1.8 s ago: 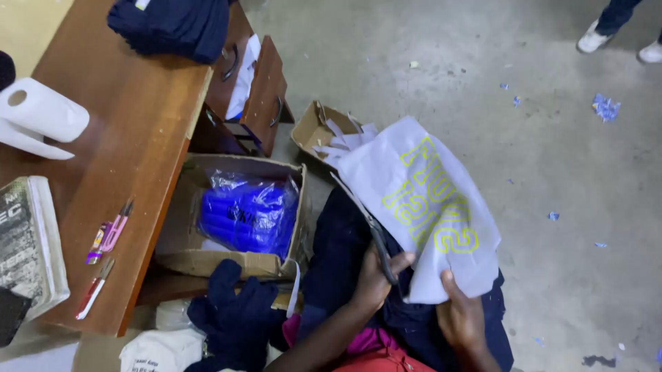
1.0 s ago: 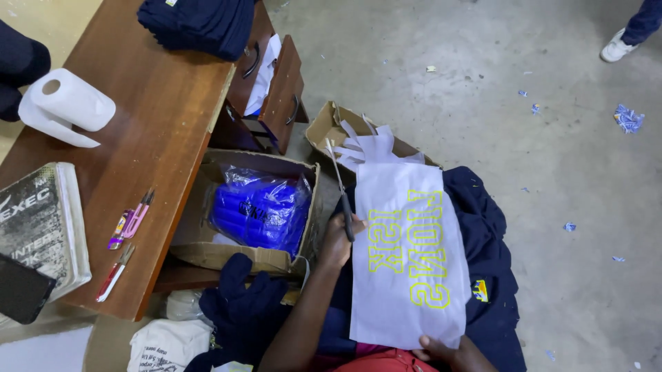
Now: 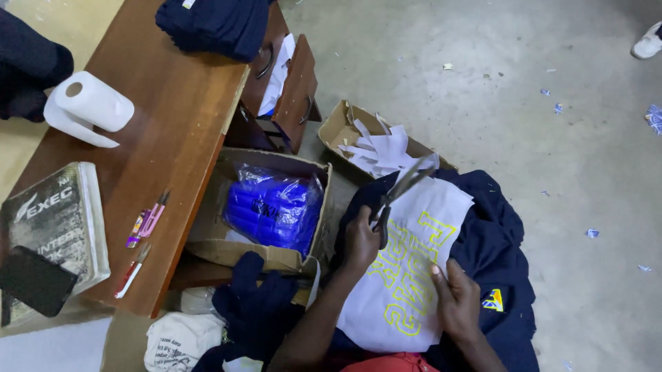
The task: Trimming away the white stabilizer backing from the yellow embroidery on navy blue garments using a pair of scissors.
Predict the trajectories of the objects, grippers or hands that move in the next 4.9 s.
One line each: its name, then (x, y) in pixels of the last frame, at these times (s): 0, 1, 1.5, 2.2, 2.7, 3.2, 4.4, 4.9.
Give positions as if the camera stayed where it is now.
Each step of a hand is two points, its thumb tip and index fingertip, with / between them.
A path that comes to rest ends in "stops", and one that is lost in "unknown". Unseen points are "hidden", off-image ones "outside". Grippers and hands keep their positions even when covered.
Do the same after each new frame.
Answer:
black-handled scissors: (387, 200) (284, 168) (465, 248) (427, 231) (392, 187) (337, 221) (356, 278) (354, 219)
navy garment with bright yellow stitching and white backing: (405, 269) (417, 250) (430, 251) (421, 236) (431, 264) (419, 265) (426, 238) (425, 236)
white backing strip: hidden (293, 210) (404, 323) (378, 311) (415, 213) (411, 174) hidden hidden
left hand: (379, 228)/(374, 222) (297, 195)/(291, 187) (441, 274)/(438, 259) (426, 260)/(419, 248) (401, 213)/(397, 199) (351, 245)/(350, 240) (357, 319)/(355, 313) (368, 253)/(364, 243)
right hand: (434, 273)/(437, 281) (446, 278)/(455, 265) (458, 290)/(452, 299) (545, 300)/(551, 302) (411, 224)/(417, 230) (421, 168)/(421, 174) (432, 277)/(425, 279) (444, 272)/(433, 287)

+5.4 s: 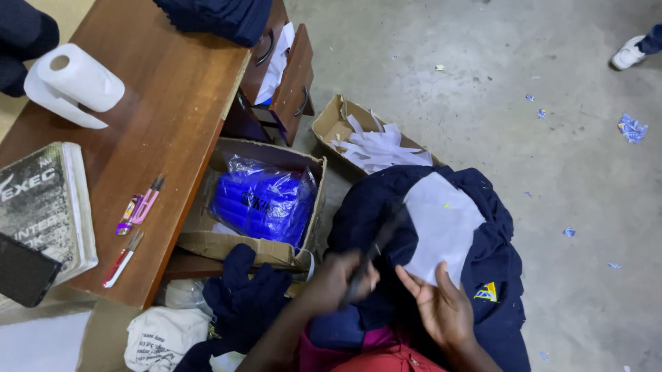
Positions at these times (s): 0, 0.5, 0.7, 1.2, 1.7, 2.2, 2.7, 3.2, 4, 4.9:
black-handled scissors: (372, 251) (358, 315) (360, 303) (370, 282) (367, 261) (319, 180) (427, 151) (296, 154) (348, 242) (386, 303)
navy garment with bright yellow stitching and white backing: (434, 232) (430, 222) (434, 222) (430, 224) (425, 223) (406, 221) (416, 223) (395, 198) (445, 246) (458, 237)
wide white backing offcut: hidden hidden hidden hidden (394, 263) (372, 280) (414, 321) (403, 271) (407, 289) (474, 336)
left hand: (370, 283)/(371, 277) (338, 359)/(332, 357) (353, 346)/(346, 342) (363, 320)/(355, 313) (365, 306)/(375, 306) (332, 201)/(325, 192) (428, 175)/(427, 169) (353, 174)/(337, 165) (377, 272)/(368, 272) (369, 343)/(367, 338)
right hand: (442, 267)/(427, 248) (417, 253)/(405, 237) (413, 263)/(402, 243) (397, 285)/(387, 280) (381, 295)/(375, 297) (389, 302)/(385, 297) (407, 288)/(400, 292) (419, 227)/(419, 226) (420, 291)/(416, 257) (448, 264)/(434, 279)

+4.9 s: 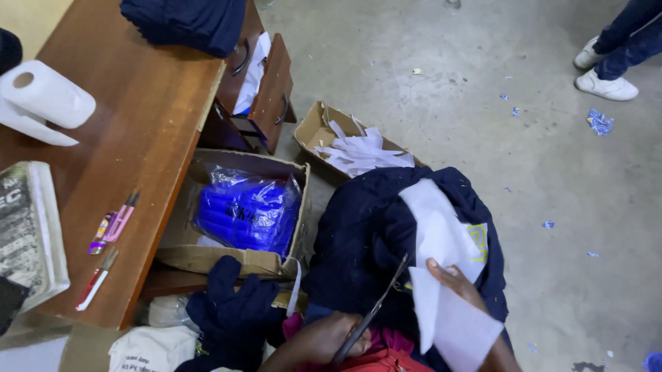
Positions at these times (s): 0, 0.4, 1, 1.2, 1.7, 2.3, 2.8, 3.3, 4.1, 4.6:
black-handled scissors: (376, 307) (363, 317) (372, 299) (375, 291) (380, 286) (368, 270) (350, 197) (241, 258) (264, 284) (294, 264)
navy garment with bright yellow stitching and white backing: (440, 236) (445, 238) (440, 248) (431, 251) (434, 251) (432, 252) (408, 235) (291, 285) (216, 321) (216, 321)
wide white backing offcut: (463, 331) (436, 339) (409, 344) (401, 348) (406, 347) (402, 343) (399, 343) (433, 335) (375, 171) hidden
long white backing offcut: hidden hidden hidden hidden hidden (401, 281) (390, 295) (456, 267) (379, 168) hidden
left hand: (363, 348)/(360, 344) (349, 360)/(343, 355) (351, 327)/(353, 320) (357, 323)/(357, 317) (366, 317)/(365, 316) (370, 302)/(366, 284) (359, 222)/(338, 212) (239, 302)/(236, 284) (255, 318)/(247, 307) (296, 294)/(291, 290)
right hand: (433, 263)/(421, 278) (434, 271)/(433, 297) (414, 299)/(410, 283) (408, 310)/(401, 292) (399, 299)/(387, 292) (382, 301)/(380, 297) (384, 286)/(378, 265) (431, 276)/(433, 256) (386, 170)/(383, 171) (418, 172)/(415, 176)

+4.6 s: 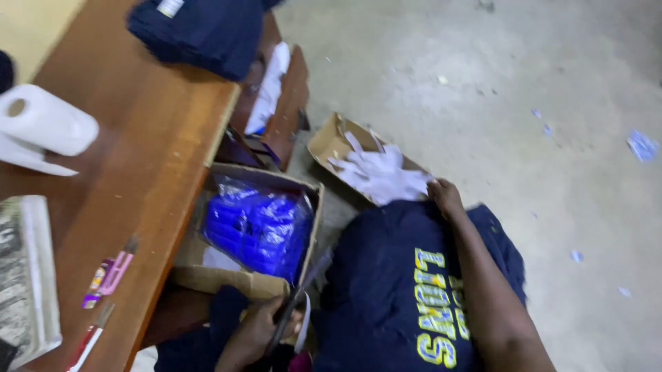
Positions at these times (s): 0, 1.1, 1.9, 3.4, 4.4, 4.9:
black-handled scissors: (297, 295) (421, 260) (418, 295) (285, 230) (331, 215) (316, 211)
navy LIONS garment with white backing: (437, 305) (460, 325) (493, 291) (466, 310) (431, 303) (446, 299)
left hand: (297, 330)/(292, 324) (456, 300)/(437, 286) (416, 344)/(403, 336) (303, 251)/(298, 247) (349, 254)/(351, 242) (349, 230)/(344, 230)
right hand: (435, 185)/(431, 189) (459, 304)/(471, 309) (424, 291)/(416, 304) (509, 285)/(515, 290) (510, 296)/(521, 278) (407, 288)/(404, 258)

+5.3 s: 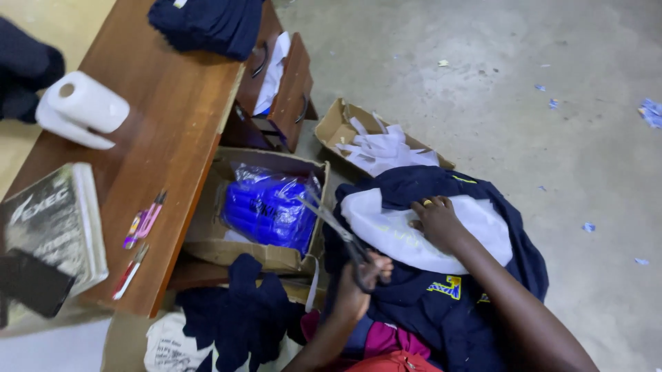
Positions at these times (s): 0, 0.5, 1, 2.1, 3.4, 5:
black-handled scissors: (346, 238) (318, 219) (356, 211) (328, 223) (292, 198) (449, 222)
navy LIONS garment with white backing: (424, 236) (409, 267) (410, 272) (407, 269) (399, 260) (408, 254)
white backing strip: hidden hidden hidden hidden (322, 209) (635, 330)
left hand: (380, 263)/(380, 258) (357, 241)/(352, 248) (376, 243)/(364, 231) (357, 249)/(350, 243) (315, 233)/(314, 228) (433, 245)/(430, 237)
right hand: (412, 223)/(413, 207) (443, 233)/(446, 242) (409, 231)/(397, 222) (429, 232)/(434, 230) (439, 240)/(443, 236) (652, 303)/(650, 296)

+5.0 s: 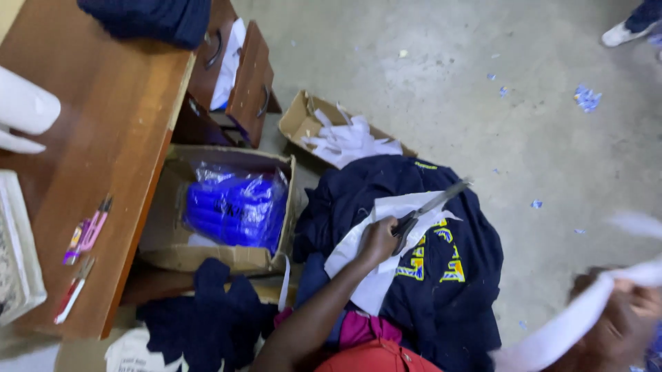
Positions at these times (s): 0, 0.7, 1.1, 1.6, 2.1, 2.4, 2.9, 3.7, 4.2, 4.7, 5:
black-handled scissors: (416, 215) (321, 190) (292, 212) (342, 249) (358, 260) (340, 252) (327, 196) (343, 269) (344, 325) (344, 328) (343, 315)
navy LIONS garment with white backing: (378, 248) (401, 250) (401, 250) (419, 241) (410, 211) (399, 223) (403, 230) (398, 225) (399, 217) (392, 213) (392, 214)
white backing strip: (584, 310) (396, 156) (384, 164) (356, 156) stops
left hand: (401, 239)/(398, 230) (347, 198)/(335, 196) (320, 234)/(318, 236) (354, 281)/(351, 280) (372, 299)/(370, 295) (365, 287)/(358, 274) (350, 235)/(349, 222) (350, 305)/(347, 300) outside outside (339, 367)/outside
right hand: (596, 281)/(595, 274) (395, 159)/(399, 166) (382, 172)/(386, 171) (438, 196)/(426, 182) (432, 253)/(429, 243) (392, 262)/(386, 260) (412, 275)/(415, 273) (402, 262)/(388, 265) (407, 251)/(384, 253) (405, 246)/(389, 277) (401, 249)/(383, 253)

